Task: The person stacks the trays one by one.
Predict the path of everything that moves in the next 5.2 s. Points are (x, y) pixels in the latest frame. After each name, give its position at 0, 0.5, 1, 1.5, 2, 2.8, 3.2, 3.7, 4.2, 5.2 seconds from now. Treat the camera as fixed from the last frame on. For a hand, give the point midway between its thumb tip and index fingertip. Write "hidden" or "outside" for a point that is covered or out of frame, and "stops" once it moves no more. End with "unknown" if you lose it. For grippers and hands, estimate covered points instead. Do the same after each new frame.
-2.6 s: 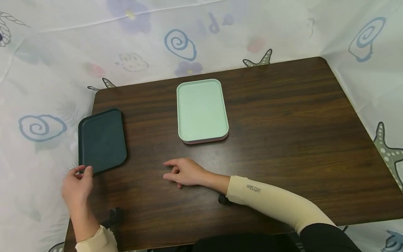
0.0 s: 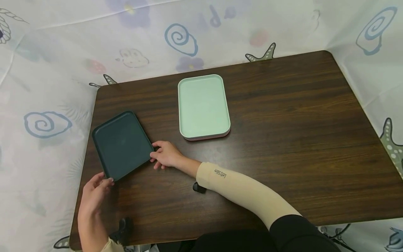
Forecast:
dark green tray: (123, 146) (119, 142) (122, 134) (135, 125) (159, 113) (192, 104) (200, 103) (203, 104) stops
left hand: (104, 176) (103, 174) (107, 168) (119, 159) (138, 145) (166, 131) (174, 128) (175, 126) stops
right hand: (147, 150) (145, 146) (150, 141) (162, 137) (185, 131) (214, 124) (221, 123) stops

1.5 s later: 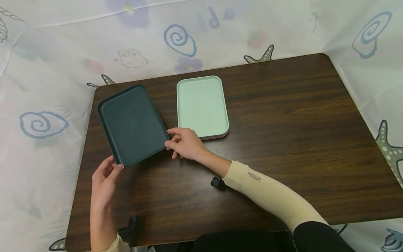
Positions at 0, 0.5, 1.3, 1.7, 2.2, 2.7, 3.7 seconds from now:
dark green tray: (133, 126) (158, 113) (191, 105) (199, 104) (201, 105) stops
left hand: (117, 160) (136, 145) (165, 131) (172, 128) (174, 127) stops
right hand: (161, 137) (183, 131) (213, 125) (220, 124) stops

